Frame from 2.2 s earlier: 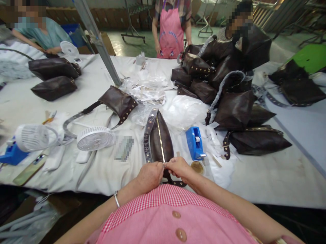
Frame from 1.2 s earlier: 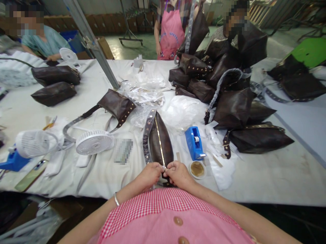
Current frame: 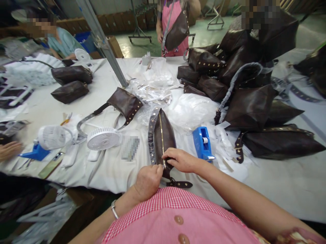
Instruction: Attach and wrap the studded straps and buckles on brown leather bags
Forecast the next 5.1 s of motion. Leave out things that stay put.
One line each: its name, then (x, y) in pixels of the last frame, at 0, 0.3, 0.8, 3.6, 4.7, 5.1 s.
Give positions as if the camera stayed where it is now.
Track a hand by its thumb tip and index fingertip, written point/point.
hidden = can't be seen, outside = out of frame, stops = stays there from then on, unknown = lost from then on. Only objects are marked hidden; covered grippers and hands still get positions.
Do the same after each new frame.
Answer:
brown leather bag with studded strap: (164, 142) (163, 139) (163, 137) (165, 152) (166, 156) (160, 146)
right hand: (169, 161)/(162, 160) (163, 161)/(155, 162) (164, 161)/(163, 162) (169, 168)/(169, 169) (156, 180)/(153, 165) (160, 175)/(161, 153)

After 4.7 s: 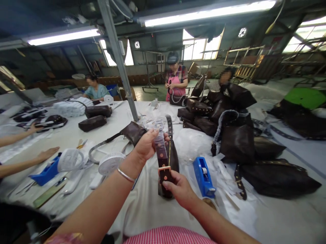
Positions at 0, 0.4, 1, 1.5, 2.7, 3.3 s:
brown leather bag with studded strap: (170, 163) (165, 161) (162, 156) (161, 156) (163, 159) (162, 156)
left hand: (162, 129)/(164, 132) (159, 159)/(167, 161) (163, 164)/(168, 175) (162, 164)/(166, 176) (170, 181)/(170, 184) (162, 186)/(164, 184)
right hand: (163, 182)/(160, 174) (165, 185)/(166, 166) (167, 159)/(167, 164) (166, 155)/(169, 163) unknown

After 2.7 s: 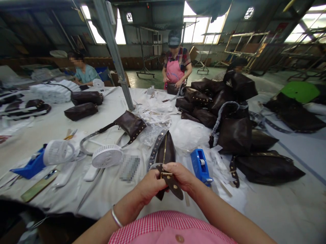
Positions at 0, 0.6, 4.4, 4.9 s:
left hand: (174, 181)/(174, 183) (166, 186)/(168, 183) unknown

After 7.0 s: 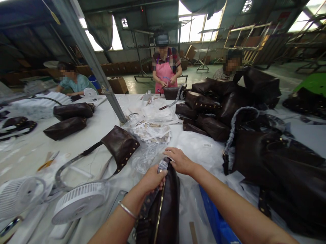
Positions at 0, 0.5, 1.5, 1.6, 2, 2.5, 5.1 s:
left hand: (167, 171)/(165, 174) (170, 166)/(166, 172) (171, 169)/(167, 175) (169, 168)/(167, 175) (165, 172)/(158, 169) (166, 165)/(164, 164) unknown
right hand: (172, 159)/(165, 153) (164, 160)/(161, 159) (164, 161)/(160, 160) (165, 161)/(160, 159) (168, 163)/(163, 159) (169, 163)/(164, 160) unknown

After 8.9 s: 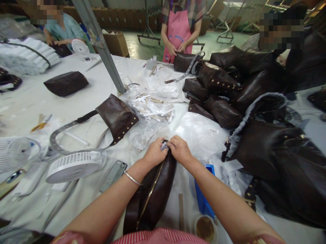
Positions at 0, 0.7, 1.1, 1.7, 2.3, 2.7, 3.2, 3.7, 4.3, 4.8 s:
brown leather bag with studded strap: (153, 190) (156, 188) (158, 189) (157, 189) (153, 194) (156, 195) (157, 190) (156, 193) (156, 193) (154, 196)
left hand: (166, 148)/(165, 139) (168, 147)/(164, 142) (169, 145)/(167, 145) (169, 143)/(168, 143) (160, 157)/(156, 162) (166, 154)/(161, 160) (167, 153)/(163, 158) (167, 155)/(164, 160) (154, 177)/(149, 184) (137, 194)/(131, 199)
right hand: (169, 142)/(168, 147) (172, 141)/(166, 140) (172, 142)/(167, 143) (172, 145)/(166, 142) (165, 146)/(157, 138) (167, 146)/(161, 138) (166, 143)/(161, 139) (165, 143)/(161, 139) (167, 142)/(164, 145) (167, 142)/(163, 144)

